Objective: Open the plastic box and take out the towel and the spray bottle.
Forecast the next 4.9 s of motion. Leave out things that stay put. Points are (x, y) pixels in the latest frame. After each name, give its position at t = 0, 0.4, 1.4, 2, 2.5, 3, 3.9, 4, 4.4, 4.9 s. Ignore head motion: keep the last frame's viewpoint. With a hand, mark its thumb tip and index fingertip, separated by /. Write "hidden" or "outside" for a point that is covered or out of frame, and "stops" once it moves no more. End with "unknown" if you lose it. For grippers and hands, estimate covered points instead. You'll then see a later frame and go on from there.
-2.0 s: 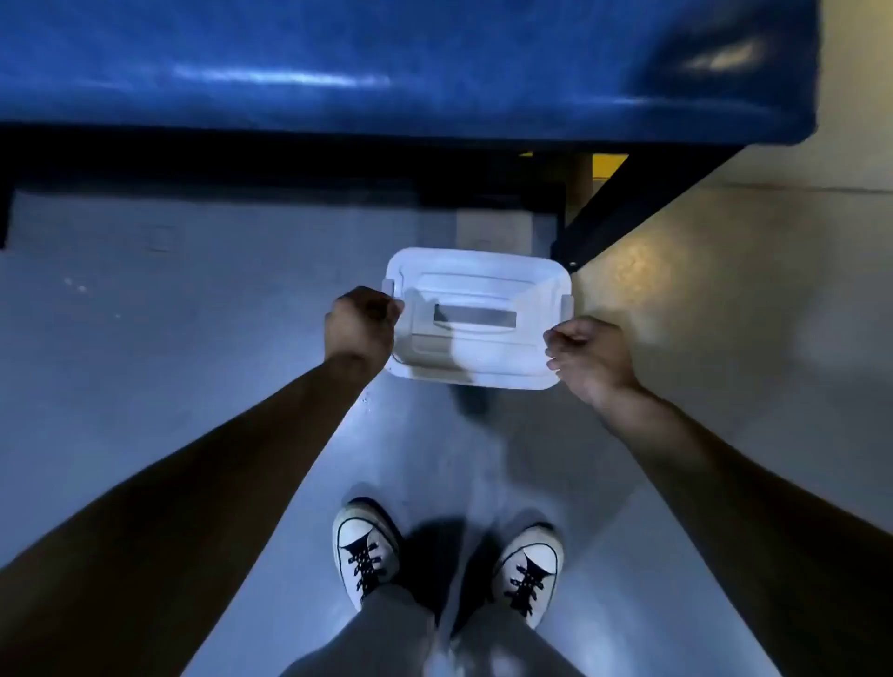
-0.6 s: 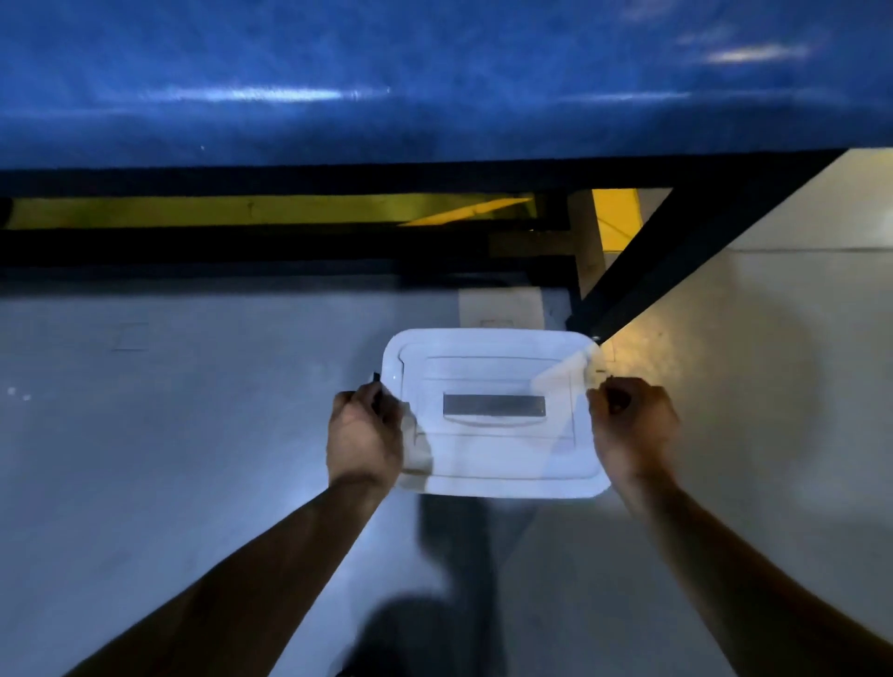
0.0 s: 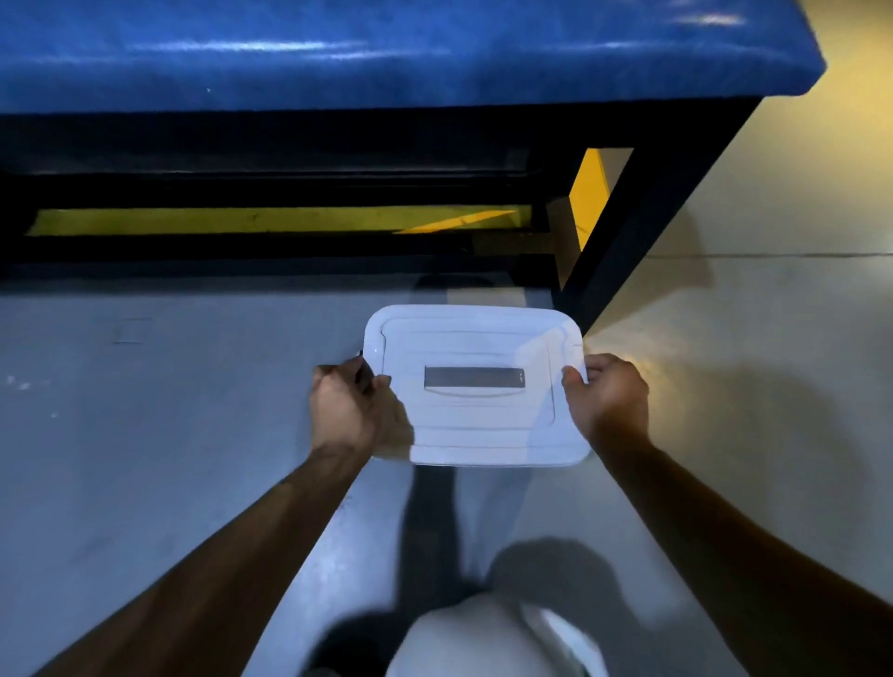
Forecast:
white plastic lid with grey handle: (474, 382) (552, 370) (661, 476) (656, 462) stops
blue-purple towel: hidden hidden (441, 407) (441, 407) (441, 407) (446, 415) (472, 380) (489, 391) (480, 572) (491, 535)
green spray bottle: hidden hidden (477, 398) (477, 398) (477, 398) (490, 375) (580, 389) (610, 403) (590, 531) (557, 539)
left hand: (380, 380)/(375, 389) (453, 340)/(446, 327) (637, 426)/(636, 382) (651, 376)/(648, 378) (441, 373)/(436, 370) (422, 399)/(423, 384) (469, 391)/(475, 347) (488, 398)/(492, 348) (469, 578)/(484, 521) (487, 558)/(489, 503)
right hand: (571, 363)/(579, 367) (649, 383)/(656, 390) (686, 556)/(691, 579) (684, 483)/(680, 497) (488, 382)/(490, 369) (488, 405)/(492, 357) (554, 424)/(585, 366) (583, 444)/(620, 377) (572, 573)/(589, 514) (543, 582)/(564, 498)

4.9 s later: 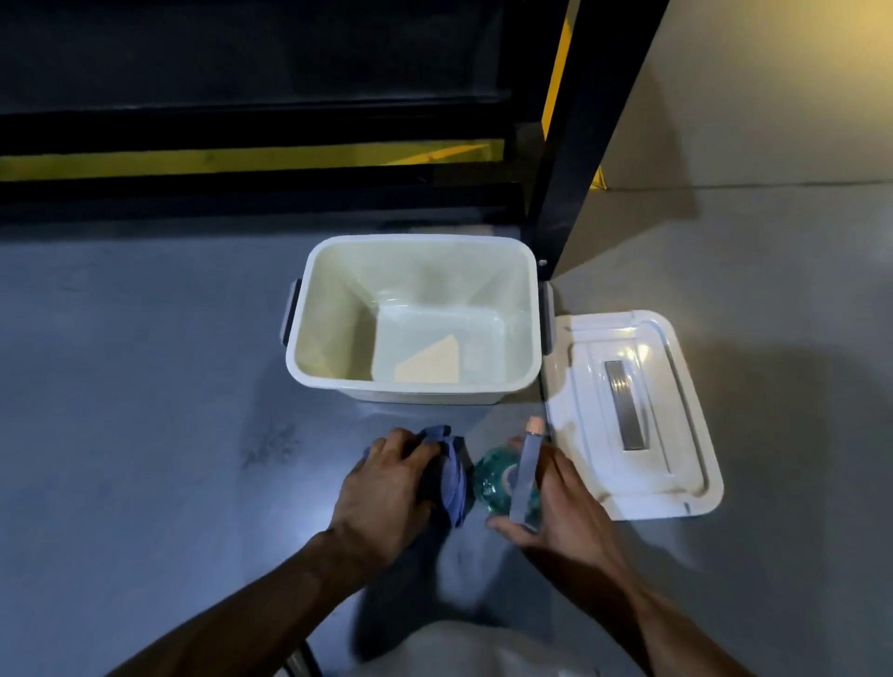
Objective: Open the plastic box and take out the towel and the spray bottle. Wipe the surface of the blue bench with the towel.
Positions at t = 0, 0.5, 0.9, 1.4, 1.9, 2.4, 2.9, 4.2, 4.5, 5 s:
white plastic lid with grey handle: (629, 412) (629, 412) (627, 418) (652, 399) (663, 396) (625, 278) (431, 283) (420, 315) (419, 310) (418, 306)
blue-purple towel: (441, 477) (416, 492) stops
left hand: (433, 500)/(440, 445) (607, 276)/(611, 279) (609, 370)/(599, 321) (646, 352)/(621, 293) (634, 326)/(608, 295) (533, 202)/(509, 203) (322, 254)/(310, 270) (327, 294)/(307, 326) (330, 295)/(304, 317) (267, 304)/(272, 326)
right hand: (487, 520)/(515, 434) (640, 491)/(648, 489) (660, 474)/(646, 500) (666, 490)/(671, 500) (717, 426)/(708, 439) (722, 329)/(703, 346) (543, 277)/(555, 289) (510, 303)/(536, 336) (513, 291)/(540, 305) (538, 299)/(554, 312)

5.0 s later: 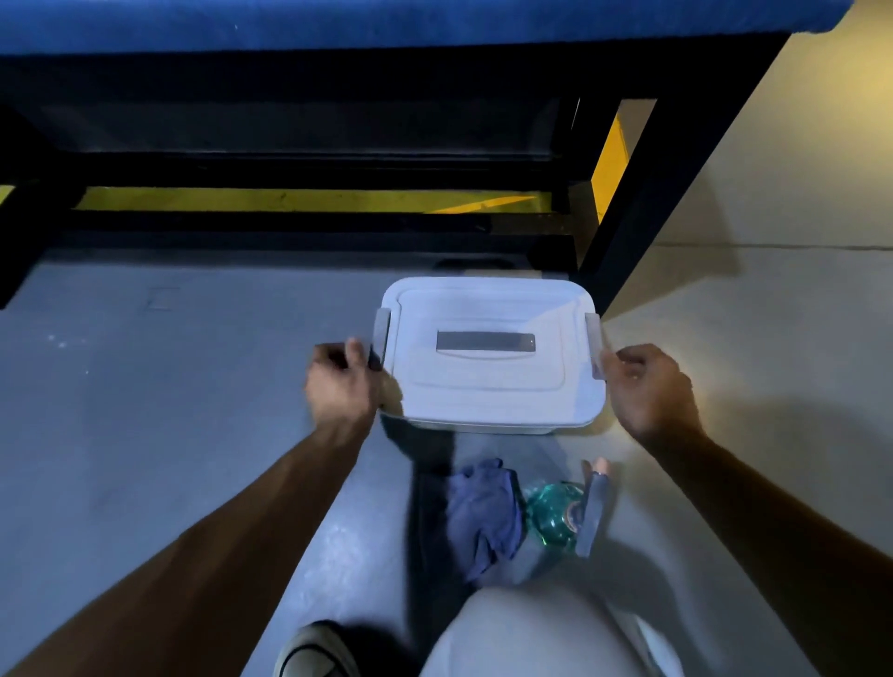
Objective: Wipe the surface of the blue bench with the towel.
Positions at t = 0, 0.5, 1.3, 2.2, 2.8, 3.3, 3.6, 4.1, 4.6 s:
blue-purple towel: (477, 519) (490, 513) (484, 451) outside outside outside outside outside outside
left hand: (356, 338)/(353, 357) (499, 532)/(477, 476) (462, 440)/(439, 410) outside outside outside outside outside outside
right hand: (603, 349)/(614, 360) (596, 577)/(588, 591) (466, 429)/(453, 420) outside outside outside outside outside outside

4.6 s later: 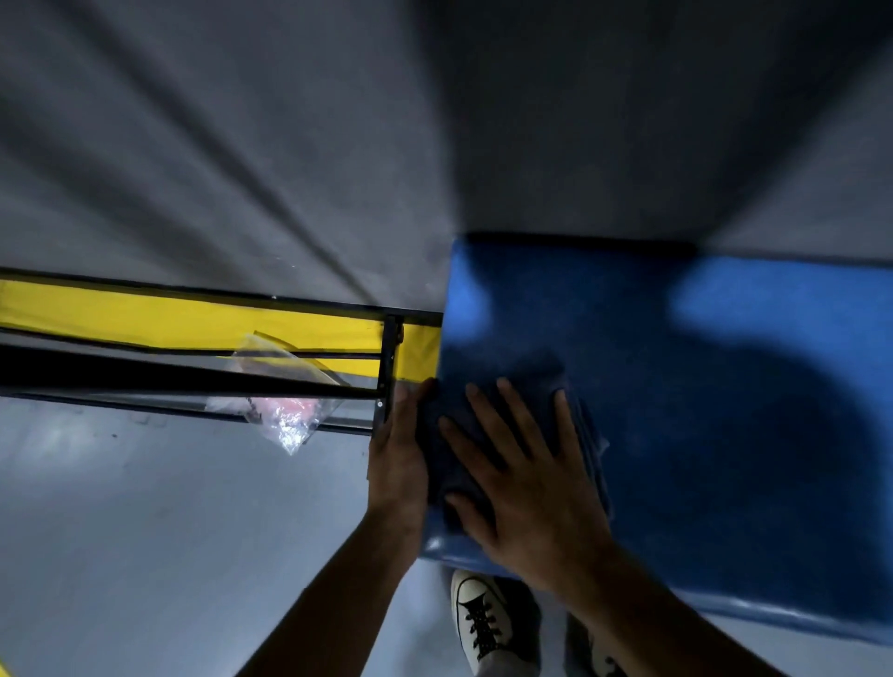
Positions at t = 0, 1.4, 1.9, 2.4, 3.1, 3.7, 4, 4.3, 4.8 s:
blue-purple towel: (513, 444) (539, 520) (594, 308) (612, 351) (660, 531) (695, 295) (706, 337) (724, 453) (785, 575)
left hand: (403, 387)/(437, 387) (441, 406)/(440, 385) (448, 403)/(452, 385) (446, 412)/(439, 391) (562, 411)/(555, 375) (561, 414)/(556, 372) (558, 416)/(557, 374) (557, 419)/(555, 375) (663, 432)/(670, 390)
right hand: (455, 495)/(455, 425) (501, 563)/(501, 490) (570, 332)/(567, 270) (577, 382)/(574, 329) (589, 554)/(606, 485) (654, 305)/(640, 263) (652, 356)/(649, 307) (667, 474)/(667, 416) (746, 599)/(745, 529)

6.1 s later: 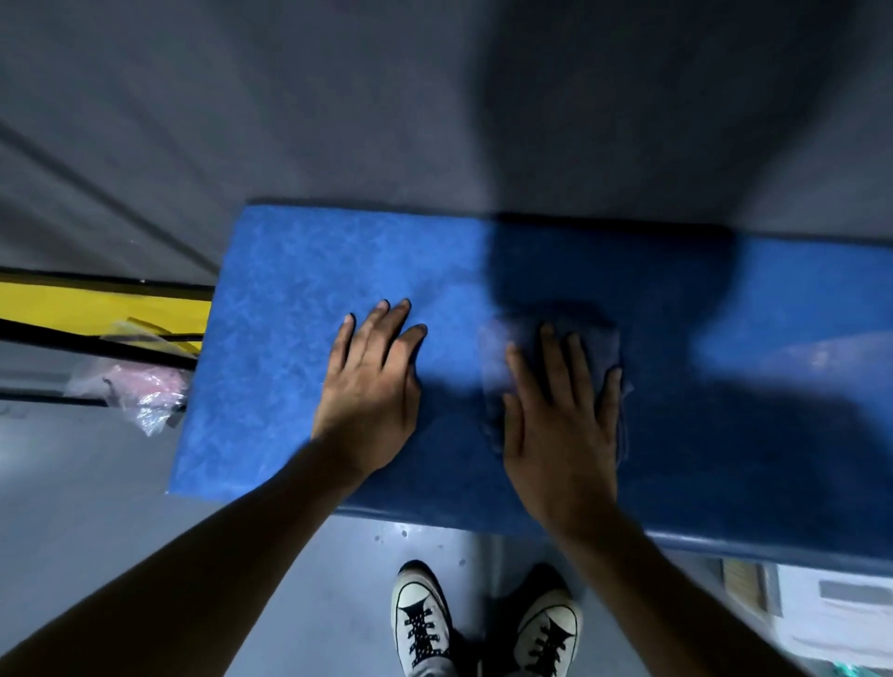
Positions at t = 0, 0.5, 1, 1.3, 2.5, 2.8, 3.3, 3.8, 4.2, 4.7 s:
blue-purple towel: (553, 384) (615, 483) (631, 363) (643, 265) (703, 485) (720, 372) (710, 275) (761, 404) (839, 489) (818, 385)
left hand: (402, 368)/(410, 331) (511, 389)/(520, 353) (505, 389)/(515, 348) (509, 392)/(517, 348) (627, 395)/(617, 369) (619, 392)/(615, 369) (617, 393)/(617, 366) (626, 394)/(622, 367) (727, 396)/(696, 367) (716, 398)/(716, 363)
right hand: (515, 399)/(519, 352) (568, 495)/(592, 451) (583, 374)/(595, 326) (599, 281)/(601, 235) (652, 498)/(664, 445) (678, 380)/(683, 333) (675, 286)/(673, 245) (719, 426)/(720, 372) (794, 520)/(807, 460) (779, 400)/(776, 350)

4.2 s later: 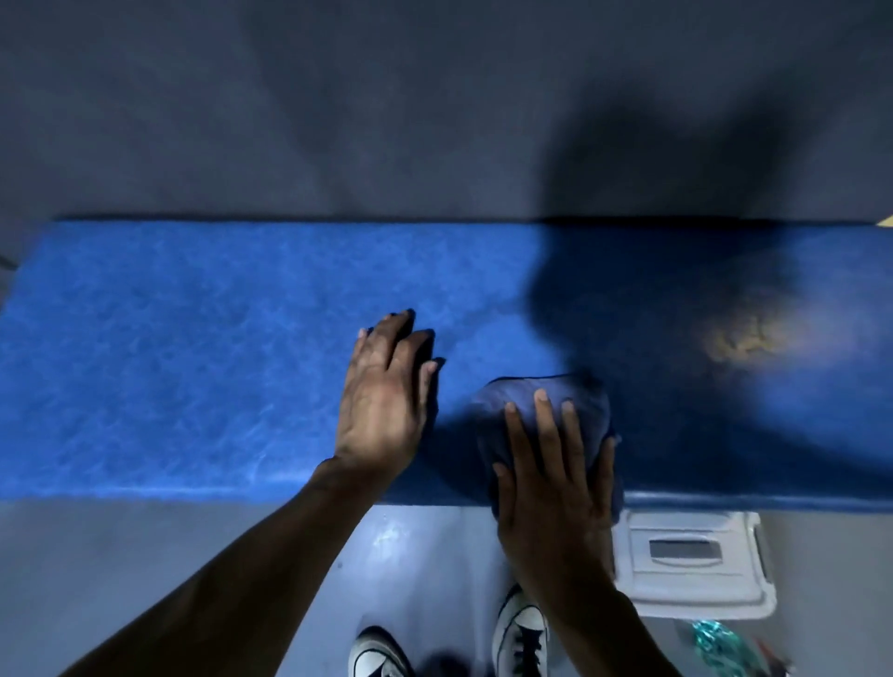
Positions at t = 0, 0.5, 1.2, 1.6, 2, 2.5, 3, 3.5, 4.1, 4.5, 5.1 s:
blue-purple towel: (544, 433) (538, 345) (542, 282) (587, 424) (613, 458) (607, 326) (595, 252) (669, 411) (671, 423) (666, 287) (666, 269)
left hand: (428, 356)/(422, 335) (453, 364)/(455, 333) (454, 364)/(456, 334) (455, 363)/(456, 334) (537, 377)/(539, 350) (524, 394)/(536, 348) (533, 398)/(537, 355) (538, 400)/(539, 356) (583, 381)/(576, 347) stops
right hand: (509, 465)/(522, 411) (504, 361)/(508, 317) (508, 302)/(510, 275) (552, 458)/(555, 405) (578, 503)/(587, 435) (573, 357)/(572, 303) (569, 270)/(567, 229) (628, 453)/(637, 399) (626, 454)/(645, 402) (627, 305)/(637, 266) (634, 298)/(639, 266)

